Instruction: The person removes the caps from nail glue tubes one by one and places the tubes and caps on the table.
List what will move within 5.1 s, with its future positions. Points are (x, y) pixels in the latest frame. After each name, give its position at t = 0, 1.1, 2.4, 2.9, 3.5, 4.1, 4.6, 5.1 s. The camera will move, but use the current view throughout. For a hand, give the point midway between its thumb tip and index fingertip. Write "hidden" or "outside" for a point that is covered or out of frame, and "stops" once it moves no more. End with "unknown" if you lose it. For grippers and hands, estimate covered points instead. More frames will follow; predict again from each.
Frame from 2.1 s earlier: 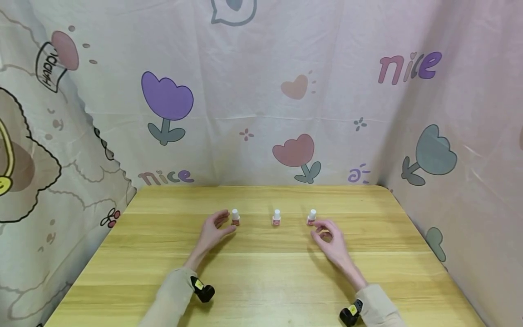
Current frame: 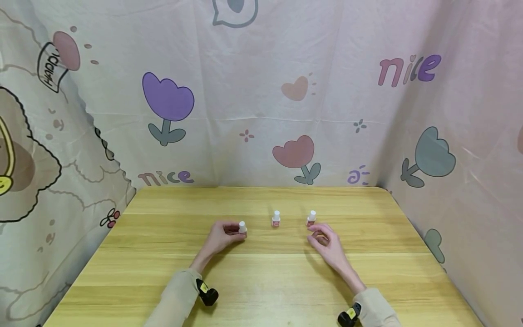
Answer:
small pink nail glue bottle: (243, 232) (256, 241) (263, 246) stops
white nail glue cap: (242, 224) (256, 234) (263, 239) stops
left hand: (239, 235) (252, 246) (259, 250) stops
right hand: (305, 236) (299, 237) (274, 241) (265, 242) (259, 242) stops

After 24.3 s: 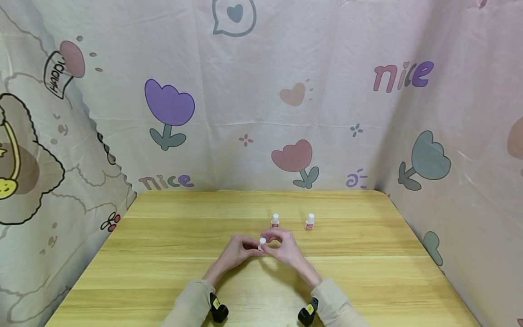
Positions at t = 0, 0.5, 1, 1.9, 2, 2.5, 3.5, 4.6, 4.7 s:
white nail glue cap: (263, 242) (263, 242) (263, 242) (263, 241) (263, 241) (263, 240) (264, 237) (273, 228) (274, 227)
right hand: (256, 245) (256, 246) (255, 246) (256, 245) (256, 245) (256, 243) (257, 240) (269, 229) (270, 227)

